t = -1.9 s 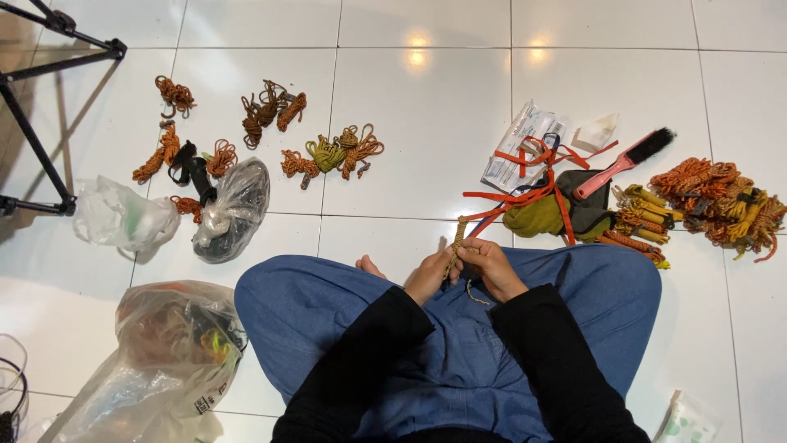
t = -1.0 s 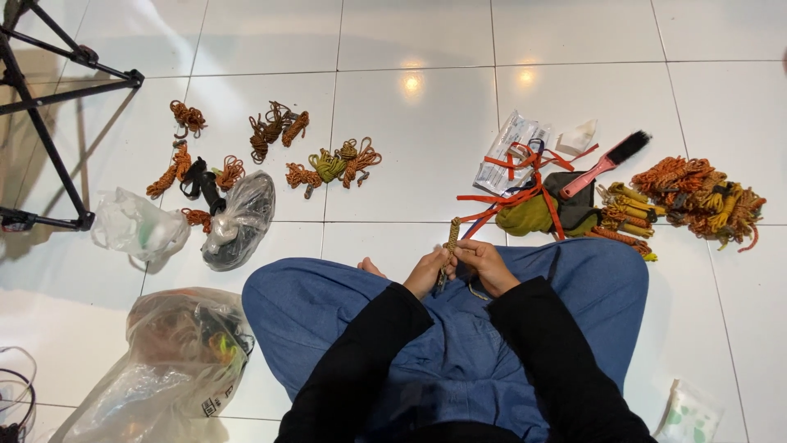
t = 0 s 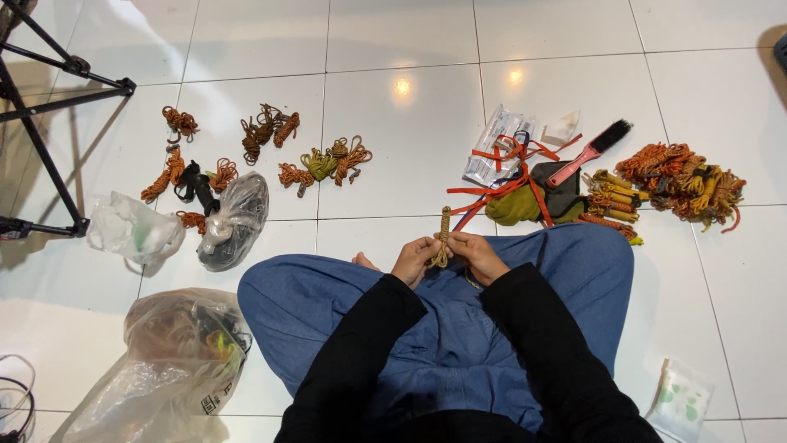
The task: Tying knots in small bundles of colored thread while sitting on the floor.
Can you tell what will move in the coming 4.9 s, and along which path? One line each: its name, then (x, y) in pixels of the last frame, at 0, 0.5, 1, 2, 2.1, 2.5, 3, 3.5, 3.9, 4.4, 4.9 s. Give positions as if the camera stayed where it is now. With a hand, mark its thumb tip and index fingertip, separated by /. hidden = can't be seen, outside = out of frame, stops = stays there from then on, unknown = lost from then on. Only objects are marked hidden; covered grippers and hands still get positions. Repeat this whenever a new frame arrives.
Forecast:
left hand: (441, 241)/(442, 247) (448, 243)/(439, 238) (437, 239)/(431, 238) (438, 239)/(432, 230) (438, 237)/(432, 229) (439, 236)/(432, 227) (438, 240)/(431, 237) stops

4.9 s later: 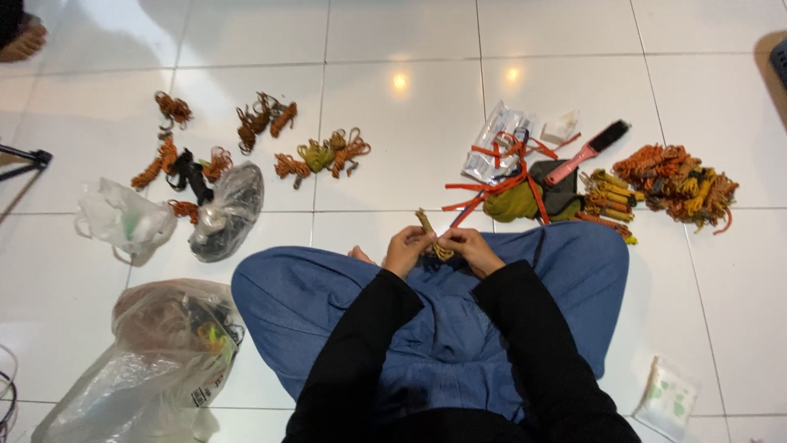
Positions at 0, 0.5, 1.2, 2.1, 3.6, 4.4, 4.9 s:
right hand: (437, 243)/(439, 244) (437, 237)/(438, 239) (445, 228)/(445, 223) (429, 244)/(447, 216) (434, 254)/(431, 249) (443, 236)/(436, 232) (451, 232)/(448, 226)

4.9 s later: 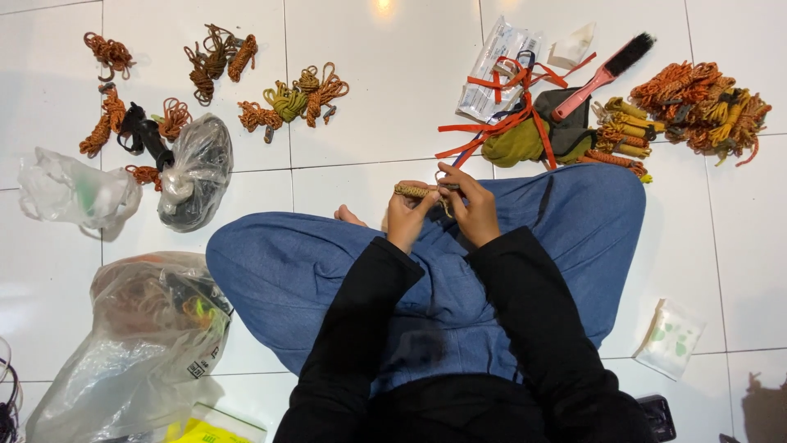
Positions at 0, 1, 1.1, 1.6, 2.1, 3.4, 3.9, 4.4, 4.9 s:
tan cord bundle: (421, 193) (446, 202) (447, 204) (438, 200) (442, 205) (429, 190) (425, 201) (425, 205) (429, 207)
left hand: (436, 192)/(427, 187) (440, 206)/(436, 196) (441, 208)/(435, 196) (433, 202)/(432, 194) (453, 213)/(451, 207) (422, 187)/(419, 195) (422, 189)/(425, 202) (422, 193)/(412, 190) (433, 194)/(439, 199)
right hand: (443, 186)/(440, 181) (442, 186)/(443, 183) (440, 189)/(440, 186) (436, 191)/(438, 179) (447, 201)/(441, 193) (435, 200)/(437, 197) (434, 198)/(431, 198) (436, 197)/(427, 197) (435, 196)/(437, 194)

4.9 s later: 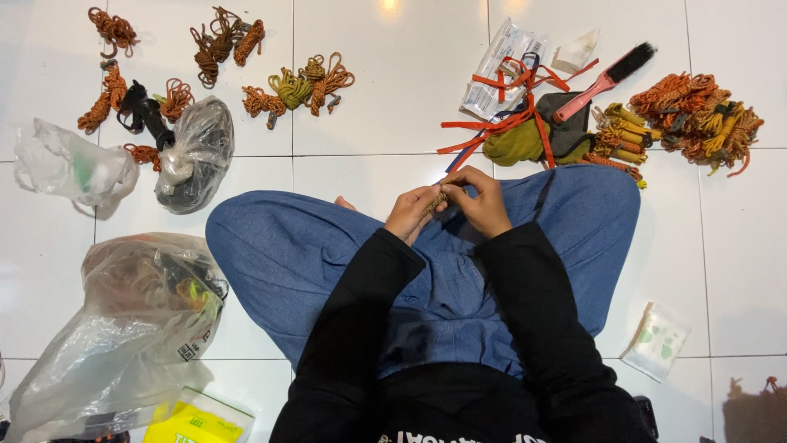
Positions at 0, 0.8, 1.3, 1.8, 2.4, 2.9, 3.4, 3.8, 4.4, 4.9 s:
left hand: (438, 187)/(443, 192) (439, 187)/(439, 182) (423, 184)/(424, 184) (420, 179)/(418, 179) (422, 181)/(421, 181) (425, 185)/(420, 184) (425, 188)/(417, 189) (429, 193)/(419, 198) (425, 188)/(414, 200) (433, 193)/(418, 202)
right hand: (441, 188)/(443, 186) (449, 188)/(447, 177) (440, 192)/(435, 180) (440, 186)/(436, 182) (438, 188)/(428, 191) (441, 189)/(437, 183) (437, 191)/(439, 181) (437, 193)/(443, 181) (437, 194)/(453, 193) (443, 199)/(460, 193)

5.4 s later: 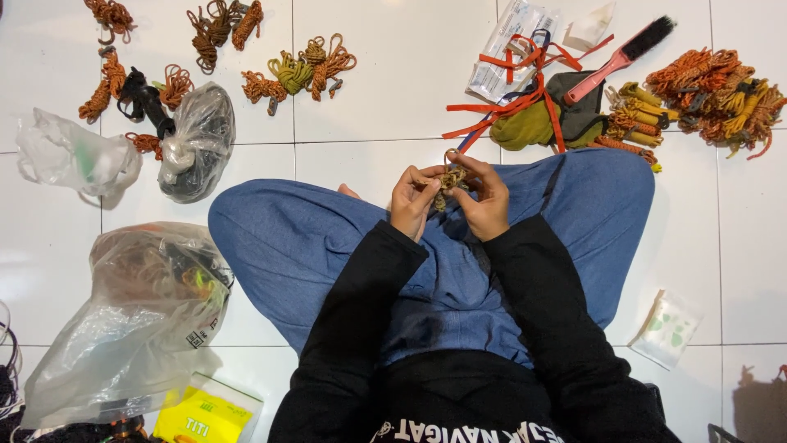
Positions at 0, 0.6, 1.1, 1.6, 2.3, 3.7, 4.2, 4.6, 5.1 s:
left hand: (440, 180)/(426, 188) (437, 180)/(425, 184) (432, 180)/(421, 188) (428, 182)/(424, 182) (425, 179)/(415, 189) (419, 168)/(416, 172) (414, 165)/(411, 168) (419, 163)/(419, 171) (431, 168)/(431, 168)
right hand: (444, 186)/(457, 152) (442, 184)/(472, 138) (434, 189)/(462, 140) (432, 189)/(457, 166) (431, 188)/(448, 172) (432, 179)/(459, 161) (427, 181)/(438, 172) (431, 181)/(436, 171) (436, 177)/(442, 166)

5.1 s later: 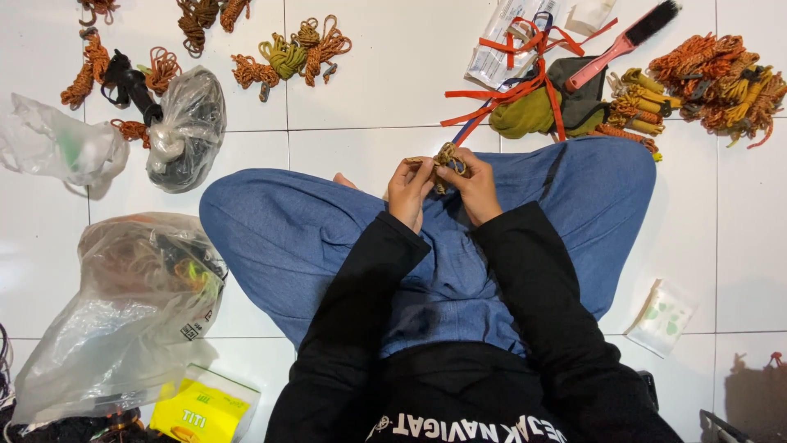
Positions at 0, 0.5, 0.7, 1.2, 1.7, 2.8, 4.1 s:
tan cord bundle: (444, 167) (439, 171) (435, 170) (433, 167) (425, 161) (434, 152) (454, 167)
left hand: (430, 160)/(430, 160) (427, 161)/(427, 164) (422, 159)/(421, 161) (420, 157)/(418, 162) (419, 155)/(415, 159) (427, 161)/(421, 174) (445, 168)/(436, 177)
right hand: (436, 169)/(442, 158) (437, 171)/(442, 156) (433, 172)/(452, 153) (434, 167)/(433, 157) (432, 169)/(428, 160) (444, 155)/(445, 153) (463, 145)/(461, 154)

